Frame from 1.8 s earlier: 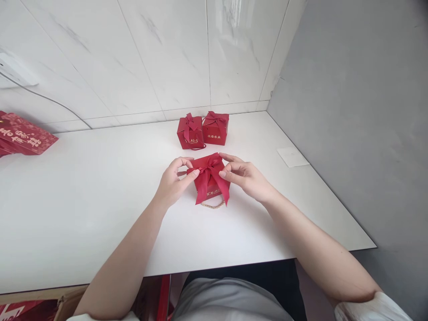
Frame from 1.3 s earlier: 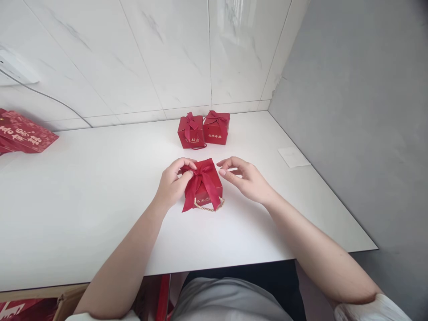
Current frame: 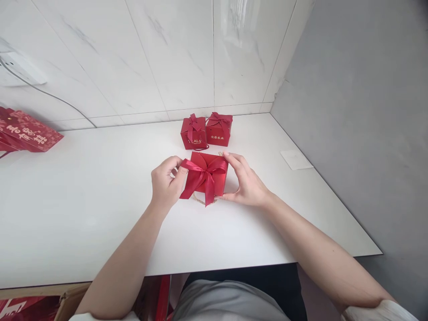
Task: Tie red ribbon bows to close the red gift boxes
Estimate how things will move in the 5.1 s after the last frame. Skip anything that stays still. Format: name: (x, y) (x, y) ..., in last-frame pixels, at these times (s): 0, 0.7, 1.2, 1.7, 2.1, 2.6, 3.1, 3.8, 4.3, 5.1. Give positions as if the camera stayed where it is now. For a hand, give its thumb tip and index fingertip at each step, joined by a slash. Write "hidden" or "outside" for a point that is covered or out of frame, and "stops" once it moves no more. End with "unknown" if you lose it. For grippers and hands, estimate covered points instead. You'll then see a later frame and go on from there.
red gift box with ribbon bow and gold rope handles: (207, 176) (208, 179) (208, 186) (208, 186) (214, 190) (215, 188) (212, 188) (218, 160) (214, 163) (219, 160)
left hand: (186, 163)/(185, 174) (194, 169)/(194, 171) (202, 176)/(206, 175) (193, 167)/(195, 174) (195, 171)/(201, 172) (193, 171)/(199, 172) (194, 170)/(201, 170) (204, 171)/(199, 180) (208, 168)/(209, 182) (198, 187)/(197, 165)
right hand: (215, 202)/(224, 152) (217, 205)/(219, 153) (217, 180)/(209, 172) (221, 181)/(215, 166) (228, 172)/(220, 169) (227, 166)/(222, 161) (226, 208)/(221, 151) (223, 181)/(240, 137) (220, 182)/(227, 147) (227, 183)/(237, 138)

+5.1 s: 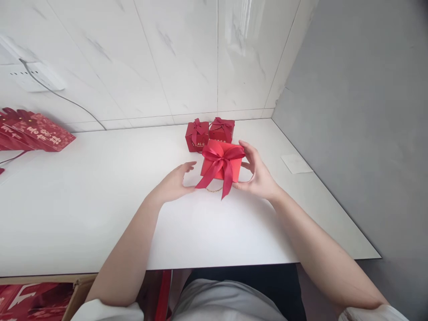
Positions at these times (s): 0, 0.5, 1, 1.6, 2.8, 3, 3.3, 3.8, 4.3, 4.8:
red gift box with ribbon bow and gold rope handles: (221, 161) (216, 177) (215, 172) (214, 165) (212, 160) (208, 158) (208, 158) (202, 172) (213, 174) (214, 175)
left hand: (201, 187)/(200, 166) (212, 199)/(209, 165) (207, 185)/(208, 162) (200, 163)/(209, 165) (208, 168)/(204, 154) (198, 163)/(202, 153) (197, 164)/(203, 153) (180, 156)/(185, 156) (192, 162)/(193, 157) (205, 176)/(205, 161)
right hand: (228, 183)/(238, 141) (229, 188)/(224, 154) (229, 181)/(221, 157) (228, 163)/(225, 157) (227, 167)/(231, 155) (227, 166)/(231, 153) (226, 168)/(227, 153) (237, 159)/(235, 155) (247, 154)/(237, 155) (234, 161)/(228, 156)

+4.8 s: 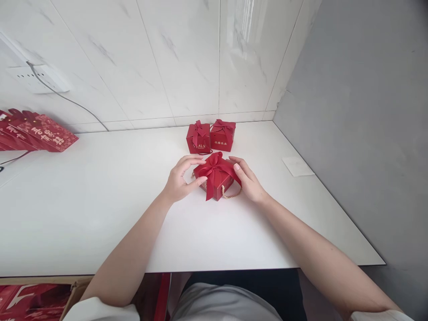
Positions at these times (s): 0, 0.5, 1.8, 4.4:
left hand: (206, 177)/(206, 163) (204, 180)/(210, 175) (207, 171)/(201, 155) unknown
right hand: (235, 163)/(229, 158) (231, 171)/(223, 162) (245, 162)/(232, 151) (236, 184)/(234, 171)

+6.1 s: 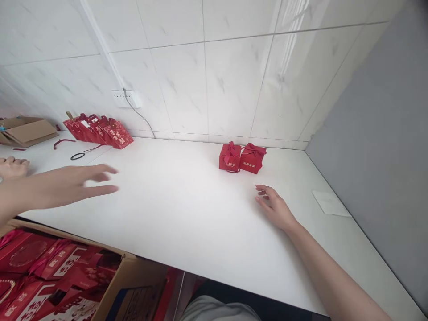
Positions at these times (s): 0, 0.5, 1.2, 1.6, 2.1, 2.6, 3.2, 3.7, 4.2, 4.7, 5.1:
red petal-top gift box with ribbon bow: (252, 159) (252, 159) (252, 182) (241, 194) (243, 197) (243, 196) (243, 199) (245, 197) (250, 206) (253, 208) (253, 212)
right hand: (257, 197)/(257, 188) (249, 151)/(264, 137) (259, 196)/(257, 163) (252, 203)/(254, 181) (259, 197)/(263, 196) (251, 209)/(257, 211) (268, 180)/(263, 185) (260, 190)/(263, 199) (258, 194)/(267, 209) (262, 187)/(259, 207) (263, 185)/(261, 209)

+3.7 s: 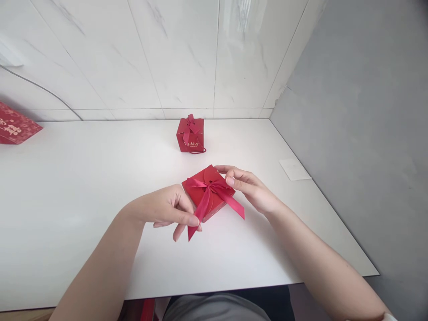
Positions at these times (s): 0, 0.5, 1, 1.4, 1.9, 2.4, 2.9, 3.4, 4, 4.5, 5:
red petal-top gift box with ribbon bow: (208, 193) (214, 204) (219, 204) (220, 209) (218, 209) (211, 200) (212, 201) stops
left hand: (198, 223)/(187, 239) (189, 187)/(182, 196) (219, 198)/(218, 199) (216, 205)/(217, 205) (212, 200)/(202, 204) (205, 177)/(198, 194) (203, 176)/(199, 194) (210, 186)/(193, 201) (211, 189)/(189, 197) (208, 185)/(192, 192) (212, 193)/(213, 194)
right hand: (225, 180)/(230, 189) (223, 187)/(236, 202) (226, 177)/(226, 201) (228, 172)/(229, 204) (224, 186)/(232, 202) (222, 185)/(229, 200) (224, 184)/(234, 198) (226, 182)/(235, 198) (224, 184)/(236, 197) (225, 183)/(234, 196) (224, 184)/(231, 198)

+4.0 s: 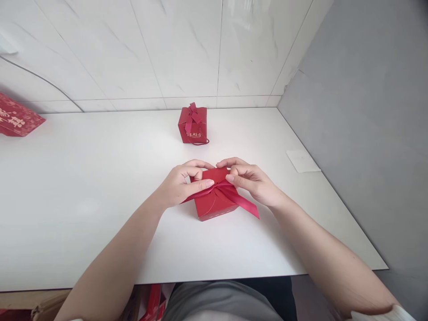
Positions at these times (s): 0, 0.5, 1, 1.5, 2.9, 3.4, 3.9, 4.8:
left hand: (214, 181)/(191, 189) (210, 176)/(194, 184) (215, 185)/(215, 185) (213, 185)/(214, 186) (217, 182)/(217, 180) (203, 188)/(187, 195) (201, 194)/(183, 198) (220, 190)/(219, 189)
right hand: (228, 175)/(239, 189) (228, 174)/(238, 188) (228, 175)/(235, 190) (226, 175)/(237, 190) (234, 161)/(240, 186) (222, 190)/(221, 191) (224, 192)/(227, 196) (239, 186)/(254, 196)

